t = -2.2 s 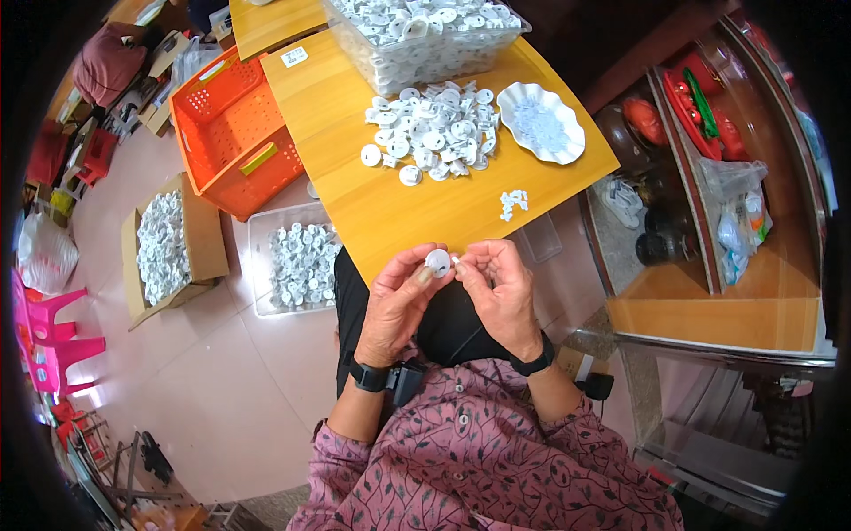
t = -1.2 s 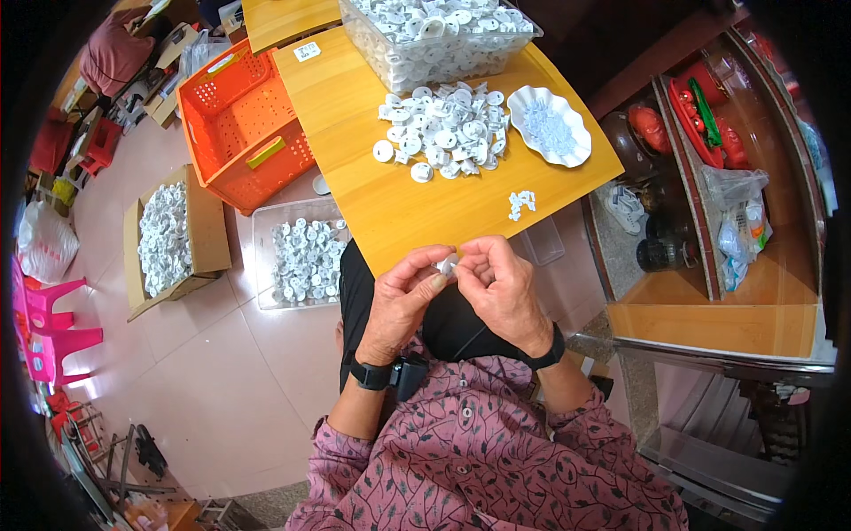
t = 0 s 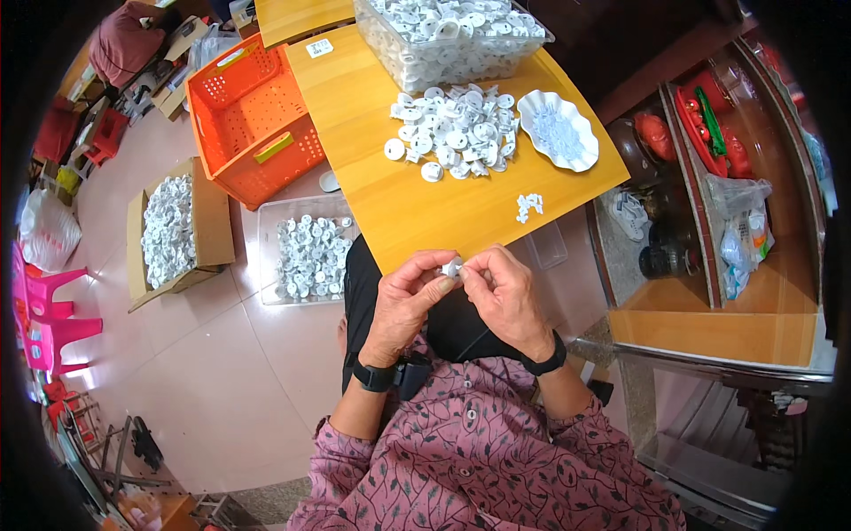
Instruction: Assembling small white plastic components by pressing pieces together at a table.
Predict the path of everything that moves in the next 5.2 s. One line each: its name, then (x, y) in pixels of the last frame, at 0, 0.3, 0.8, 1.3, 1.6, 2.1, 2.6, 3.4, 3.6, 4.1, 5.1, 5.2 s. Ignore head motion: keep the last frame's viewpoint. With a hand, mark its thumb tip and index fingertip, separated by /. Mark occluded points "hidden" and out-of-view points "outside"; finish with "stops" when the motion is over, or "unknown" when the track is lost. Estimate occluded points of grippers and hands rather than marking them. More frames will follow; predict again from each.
white round plastic disc: (431, 171) (431, 171) (431, 171) (431, 171) (431, 171) (431, 171) (431, 171) (431, 171) (431, 171) (431, 171) (446, 219) (447, 229)
right hand: (465, 274)/(475, 269) (466, 274)/(474, 271) (465, 277)/(475, 273) (465, 279)/(476, 274) (464, 278)/(475, 274) (463, 268)/(463, 269) (460, 269)/(464, 271) (523, 241)/(524, 227) (519, 233)/(522, 219) (528, 234)/(527, 222) (524, 236)/(518, 221) (526, 237)/(519, 222)

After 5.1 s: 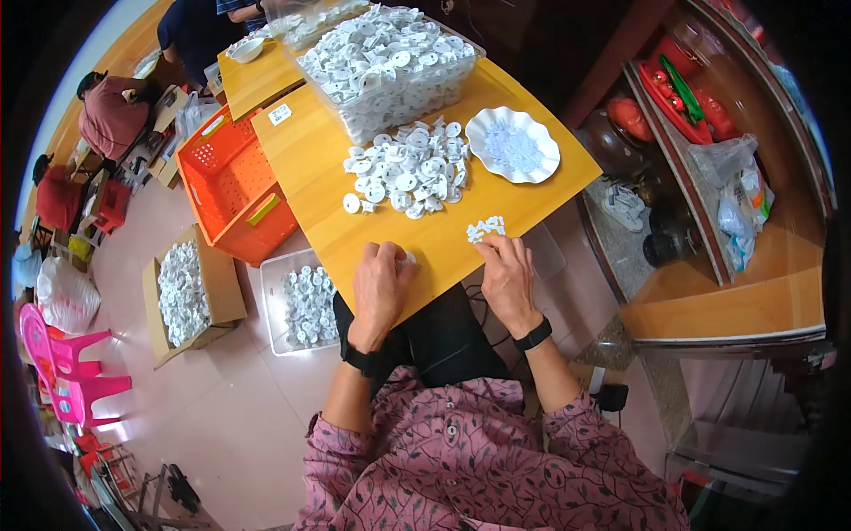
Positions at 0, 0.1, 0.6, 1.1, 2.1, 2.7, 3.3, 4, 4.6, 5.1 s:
white round plastic disc: (408, 259) (410, 268) (408, 285) (412, 291) (423, 313) (422, 312) (427, 309) (427, 307) (408, 301) (410, 299)
left hand: (410, 265)/(397, 258) (412, 274)/(398, 266) (412, 287)/(403, 276) (415, 292)/(407, 283) (404, 307)/(421, 292) (405, 311)/(420, 290) (416, 312)/(423, 290) (426, 319)/(427, 283) (409, 313)/(411, 282) (418, 312)/(416, 284)
right hand: (492, 259)/(482, 246) (494, 260)/(483, 247) (486, 270)/(480, 252) (485, 265)/(483, 260) (454, 298)/(450, 292) (451, 305)/(452, 300) (443, 298)/(444, 291) (448, 305)/(449, 300) (427, 303)/(431, 296) (430, 300)/(432, 294)

